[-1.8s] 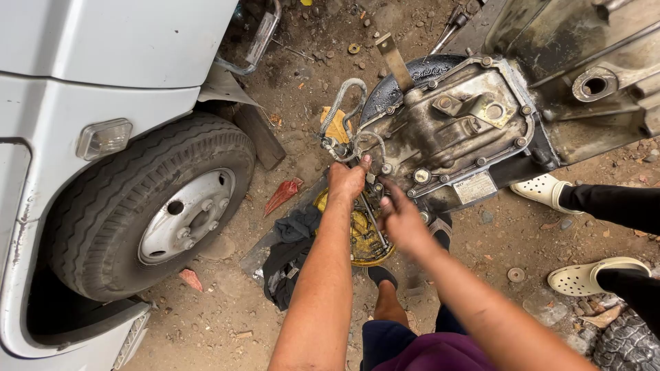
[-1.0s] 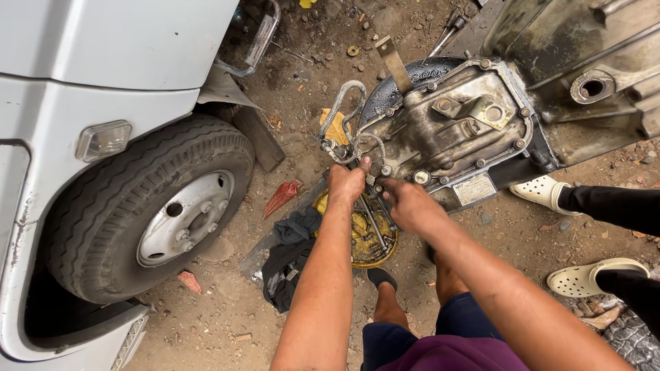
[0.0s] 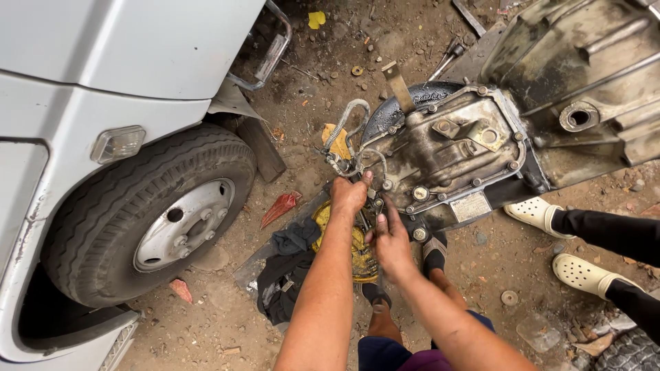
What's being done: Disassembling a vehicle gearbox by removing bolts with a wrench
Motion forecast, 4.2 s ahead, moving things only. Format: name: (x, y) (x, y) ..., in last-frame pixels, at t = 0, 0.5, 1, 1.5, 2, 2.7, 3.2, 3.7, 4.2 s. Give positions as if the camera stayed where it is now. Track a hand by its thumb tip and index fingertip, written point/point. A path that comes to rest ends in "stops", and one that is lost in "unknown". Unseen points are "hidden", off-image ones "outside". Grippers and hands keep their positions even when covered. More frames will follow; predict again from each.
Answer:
metal combination wrench: (392, 247) (422, 217) (400, 237) (386, 242) (417, 217) (410, 227) (388, 252) (413, 219) (412, 224)
left hand: (367, 178)/(361, 186) (366, 178)/(360, 184) (362, 181)/(357, 186) (365, 177)/(352, 192) (363, 179)/(360, 188) (364, 180)/(358, 190) (363, 177)/(348, 191) (363, 179)/(359, 186) (366, 179)/(360, 185)
right hand: (381, 217)/(385, 200) (382, 205)/(382, 206) (386, 222)/(377, 202) (376, 220)/(382, 195) (384, 203)/(379, 199) (387, 210)/(379, 200) (373, 236)/(375, 209) (384, 205)/(378, 194) (389, 209)/(381, 198)

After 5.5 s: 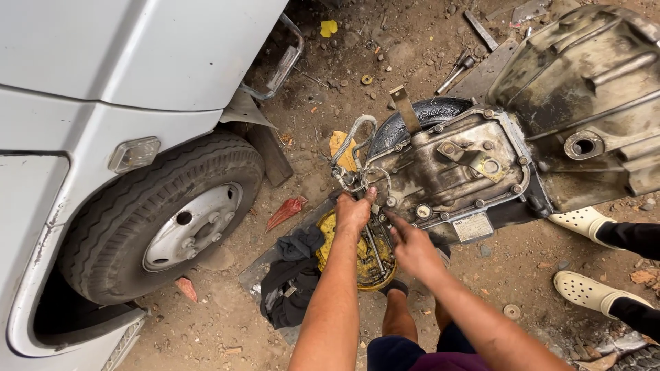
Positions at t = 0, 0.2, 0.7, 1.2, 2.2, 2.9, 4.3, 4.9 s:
metal combination wrench: (412, 251) (434, 231) (409, 256) (420, 246) (403, 257) (426, 239) (429, 232) (404, 258)

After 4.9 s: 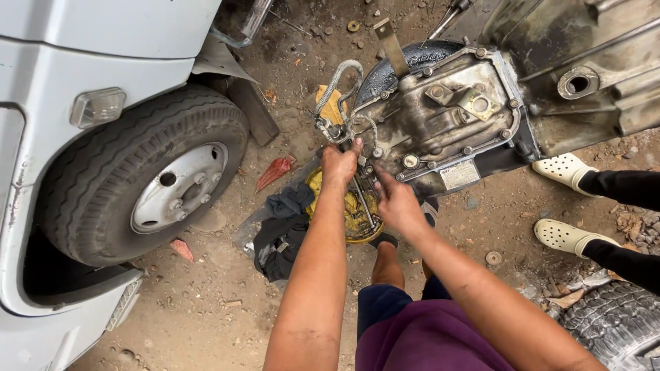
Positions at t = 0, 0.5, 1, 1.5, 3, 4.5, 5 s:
metal combination wrench: (396, 206) (378, 213) (418, 185) (389, 210) (392, 204) (371, 223) (418, 189)
right hand: (380, 185)/(377, 166) (371, 193)/(373, 169) (375, 177)/(367, 170) (375, 190)/(371, 168) (370, 184)/(371, 162) (360, 200)/(362, 181) (379, 181)/(377, 176)

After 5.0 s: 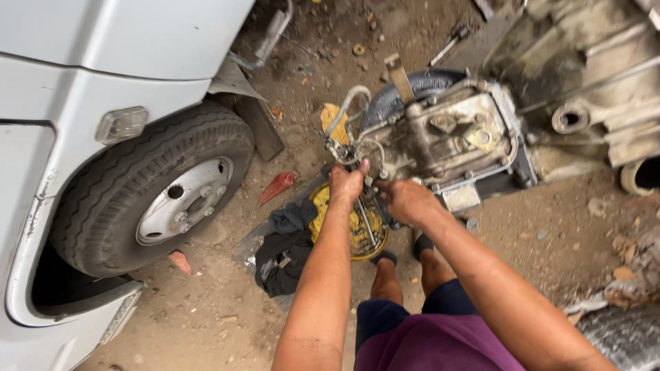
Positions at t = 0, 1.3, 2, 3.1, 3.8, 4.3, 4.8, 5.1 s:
metal combination wrench: (420, 207) (403, 213) (394, 216) (407, 220) (403, 220) (441, 186) (416, 214) (445, 181)
left hand: (365, 165)/(355, 167) (374, 147)/(358, 149) (370, 149)/(355, 152) (371, 153)/(359, 159) (379, 151)/(365, 154) stops
right hand: (382, 198)/(380, 193) (386, 187)/(383, 168) (383, 190)/(389, 173) (388, 192)/(386, 175) (385, 195)/(385, 177) (402, 180)/(391, 172) (393, 189)/(390, 175) (403, 179)/(398, 174)

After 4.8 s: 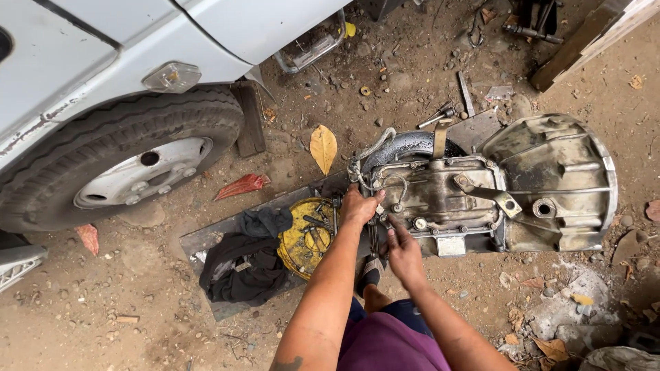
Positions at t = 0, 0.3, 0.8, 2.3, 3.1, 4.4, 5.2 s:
metal combination wrench: (402, 259) (427, 236) (410, 251) (412, 245) (417, 240) (380, 263) (388, 258)

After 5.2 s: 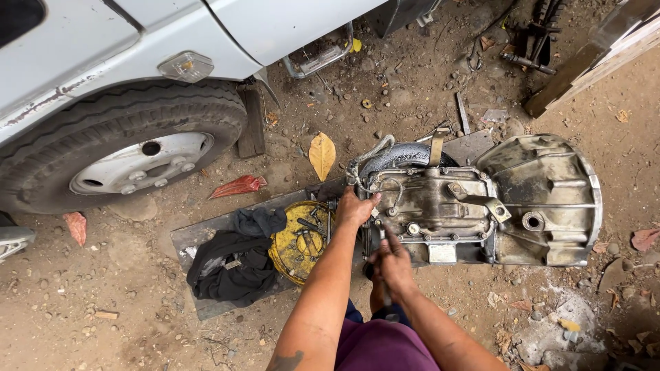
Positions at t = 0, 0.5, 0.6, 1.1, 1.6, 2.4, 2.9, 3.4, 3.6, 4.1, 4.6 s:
metal combination wrench: (383, 264) (409, 250) (387, 268) (449, 282) (522, 252) (520, 257) (494, 265) (511, 259) (514, 256) (484, 272) (514, 257)
left hand: (375, 198)/(355, 195) (375, 199)/(354, 195) (374, 198)/(354, 195) (370, 199)/(350, 196) (369, 199)/(342, 196) (367, 203)/(342, 206) (356, 203)/(336, 205) (367, 203)/(347, 206) (365, 204)/(346, 205) (357, 209)/(340, 210) (355, 207)/(338, 209)
right hand: (385, 240)/(385, 227) (388, 234)/(379, 222) (382, 242)/(381, 227) (433, 264)/(429, 258) (492, 225)/(492, 232) (492, 235)/(488, 238) (490, 240)/(476, 241) (493, 236)/(487, 237) (501, 237)/(492, 237) (488, 241)/(477, 243) (491, 235)/(484, 234)

